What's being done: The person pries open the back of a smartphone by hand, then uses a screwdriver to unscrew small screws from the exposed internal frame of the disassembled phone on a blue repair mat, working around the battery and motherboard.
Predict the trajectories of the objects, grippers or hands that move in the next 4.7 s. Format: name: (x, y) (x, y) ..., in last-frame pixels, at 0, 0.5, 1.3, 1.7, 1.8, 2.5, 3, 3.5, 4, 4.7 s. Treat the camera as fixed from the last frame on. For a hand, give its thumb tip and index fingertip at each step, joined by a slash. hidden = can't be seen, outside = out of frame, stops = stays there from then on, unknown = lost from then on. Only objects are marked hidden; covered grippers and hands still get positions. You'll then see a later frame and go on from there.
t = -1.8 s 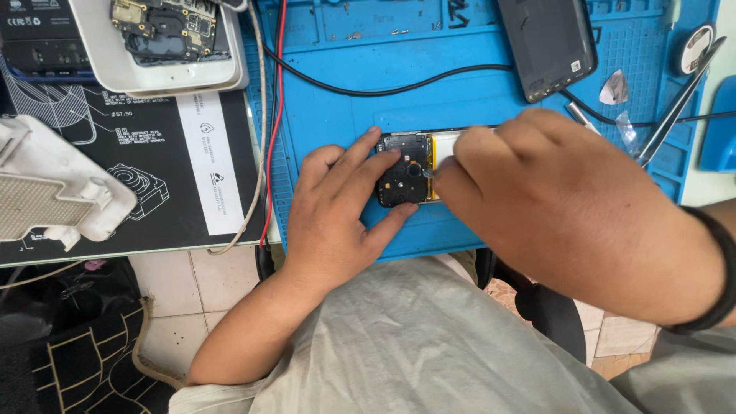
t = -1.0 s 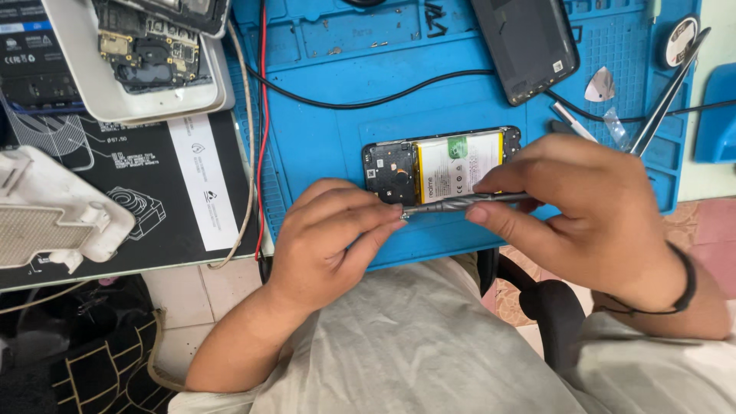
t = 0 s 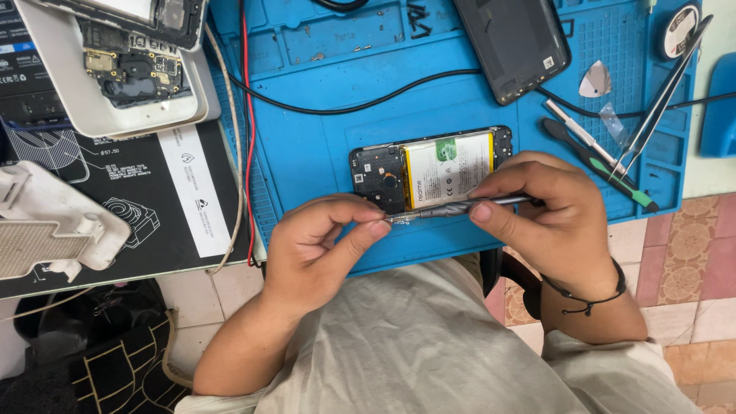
silver precision screwdriver: (462, 207) (482, 191) (444, 213) (414, 219) (418, 219) (432, 216) (447, 205) (463, 199) (457, 203) (468, 215)
left hand: (377, 234)/(378, 217) (395, 239)/(356, 158) (379, 208)/(341, 149) (394, 224)/(361, 153) (394, 219)/(357, 146) (392, 216)/(365, 153) (394, 226)/(375, 180) (389, 222)/(379, 213) (375, 223)/(373, 209) (392, 241)/(384, 229)
right hand: (475, 214)/(484, 197) (506, 203)/(509, 178) (480, 236)/(464, 216) (462, 255)/(433, 216) (460, 249)/(442, 214) (455, 248)/(469, 219) (470, 229)/(469, 202) (476, 210)/(487, 186) (468, 211)/(473, 193) (483, 217)/(490, 202)

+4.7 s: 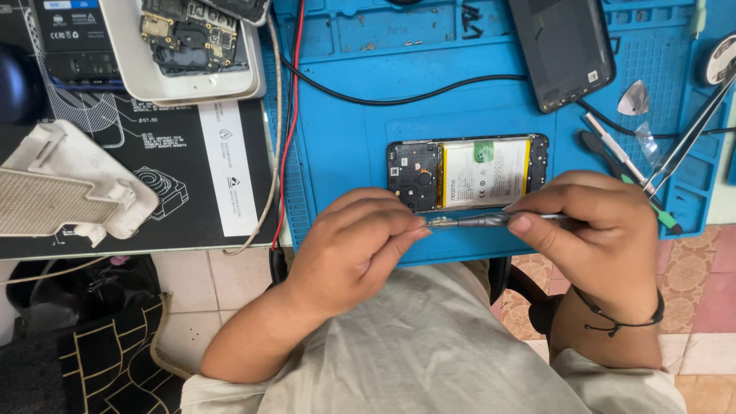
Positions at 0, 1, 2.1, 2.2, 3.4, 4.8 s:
silver precision screwdriver: (497, 220) (429, 144) (468, 112) (484, 106) (520, 185) (499, 198)
left hand: (423, 236)/(417, 224) (417, 223)/(345, 127) (422, 217)/(371, 124) (424, 215)/(369, 130) (415, 222)/(412, 205) (402, 227)/(394, 216)
right hand: (512, 222)/(521, 209) (453, 152)/(452, 139) (476, 130)/(480, 102) (477, 130)/(490, 107) (528, 188)/(535, 169) (515, 194)/(522, 183)

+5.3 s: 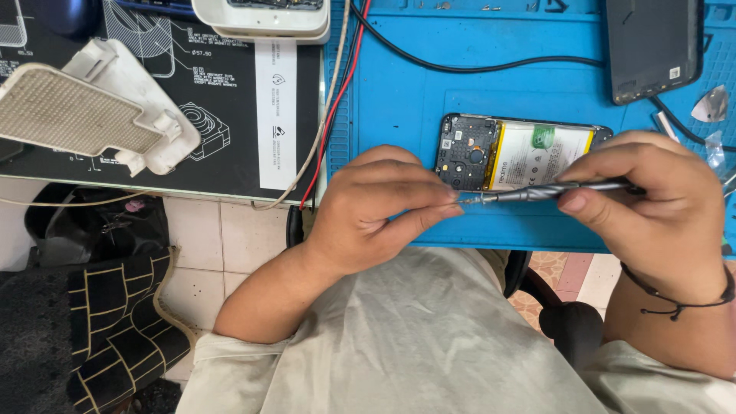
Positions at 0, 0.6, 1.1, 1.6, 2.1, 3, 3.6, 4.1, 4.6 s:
silver precision screwdriver: (547, 192) (505, 161) (483, 154) (458, 147) (451, 153) (585, 170) (587, 157) (548, 176) (547, 183)
opened smartphone with exposed battery: (523, 155) (519, 156) (495, 140) (464, 131) (473, 133) (524, 155) stops
left hand: (452, 216)/(451, 198) (451, 202)/(421, 94) (447, 197)/(422, 100) (439, 192)/(422, 103) (435, 193)/(426, 106) (480, 204)/(482, 187) (472, 188)/(469, 179) (450, 184)/(456, 179) (446, 192)/(455, 166)
right hand: (560, 198)/(574, 175) (527, 171)/(546, 156) (499, 179)/(479, 157) (483, 165)/(448, 144) (478, 175)/(457, 156) (607, 164)/(610, 167) (619, 149)/(613, 158) (581, 174)/(577, 181) (576, 175)/(572, 187)

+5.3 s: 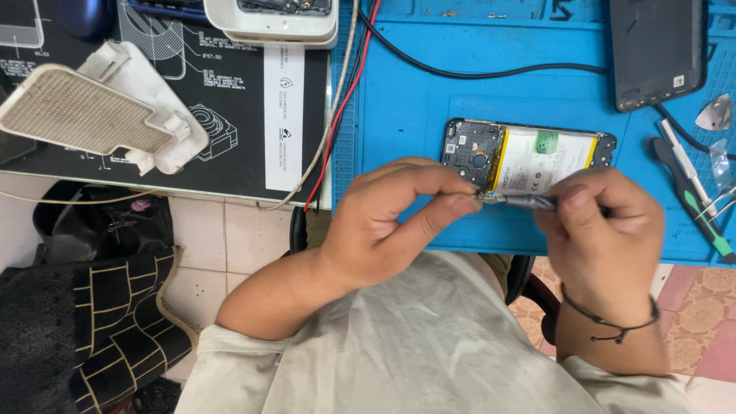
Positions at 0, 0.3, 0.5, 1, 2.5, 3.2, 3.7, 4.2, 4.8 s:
silver precision screwdriver: (541, 202) (559, 169) (525, 169) (477, 173) hidden (502, 168) (486, 176) (509, 194) (509, 193)
opened smartphone with exposed battery: (528, 161) (525, 162) (523, 160) (504, 149) (458, 156) (509, 160) (509, 160) (509, 160) (523, 159)
left hand: (466, 211)/(464, 181) (462, 205)/(423, 78) (461, 200)/(427, 82) (459, 200)/(434, 87) (432, 185)/(431, 154) (420, 179)/(418, 166) (408, 177)/(408, 165) (432, 219)/(409, 117) (447, 200)/(425, 95)
right hand: (572, 195)/(563, 201) (577, 185)/(602, 169) (544, 176)/(563, 164) (504, 195)/(515, 173) (499, 192)/(521, 171) (519, 172)/(520, 167) (503, 179)/(500, 176) (537, 199)/(532, 188) (536, 206)/(529, 188)

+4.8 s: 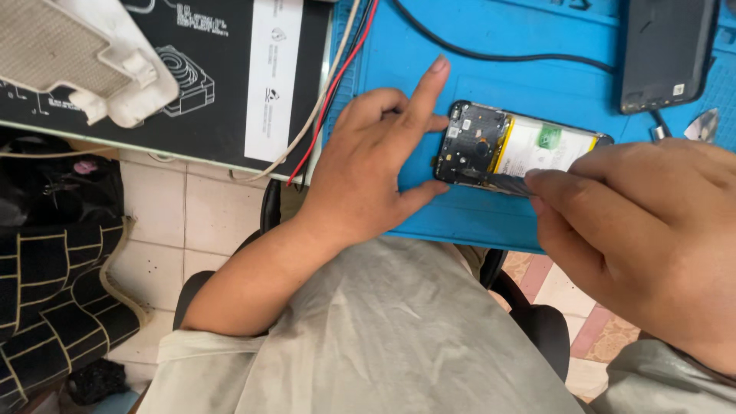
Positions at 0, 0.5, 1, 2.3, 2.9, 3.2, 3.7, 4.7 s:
silver precision screwdriver: (514, 184) (496, 190) (471, 185) (576, 194) (548, 209) (535, 215) (561, 215) (574, 219)
left hand: (442, 188)/(441, 66) (439, 183)/(443, 69) (427, 179)/(447, 78) (480, 205)/(482, 183) (459, 215)/(455, 203) (456, 221)/(450, 213) (459, 232)/(468, 121) (459, 241)/(462, 216)
right hand: (539, 200)/(538, 180) (528, 206)/(522, 191) (505, 220)/(495, 183) (589, 190)/(612, 187) (573, 199)/(576, 214) (563, 208)/(558, 217) (568, 235)/(594, 216) (596, 209)/(607, 206)

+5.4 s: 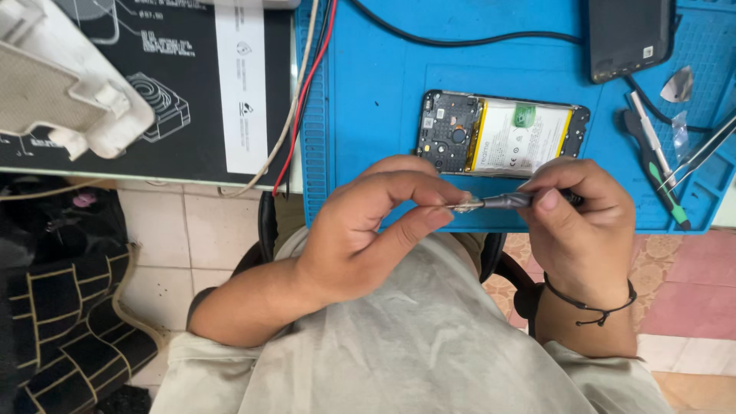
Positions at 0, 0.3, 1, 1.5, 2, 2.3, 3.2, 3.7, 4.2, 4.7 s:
silver precision screwdriver: (517, 200) (506, 204) (492, 181) (461, 180) (465, 178) (454, 176) (571, 165) (540, 182) (521, 196) (521, 206)
left hand: (440, 216)/(441, 206) (436, 217)/(438, 199) (462, 238)/(463, 177) (455, 210)/(442, 110) (441, 181)/(429, 88) (440, 180)/(429, 91) (469, 197)/(467, 162) (461, 204)/(459, 174) (440, 204)/(438, 193) (438, 219)/(440, 207)
right hand: (545, 197)/(540, 195) (545, 199)/(529, 205) (512, 196)/(525, 186) (506, 216)/(483, 187) (498, 203)/(485, 169) (502, 210)/(477, 167) (578, 169)/(599, 153) (554, 184)/(570, 176) (542, 191)/(544, 201) (536, 210)/(553, 198)

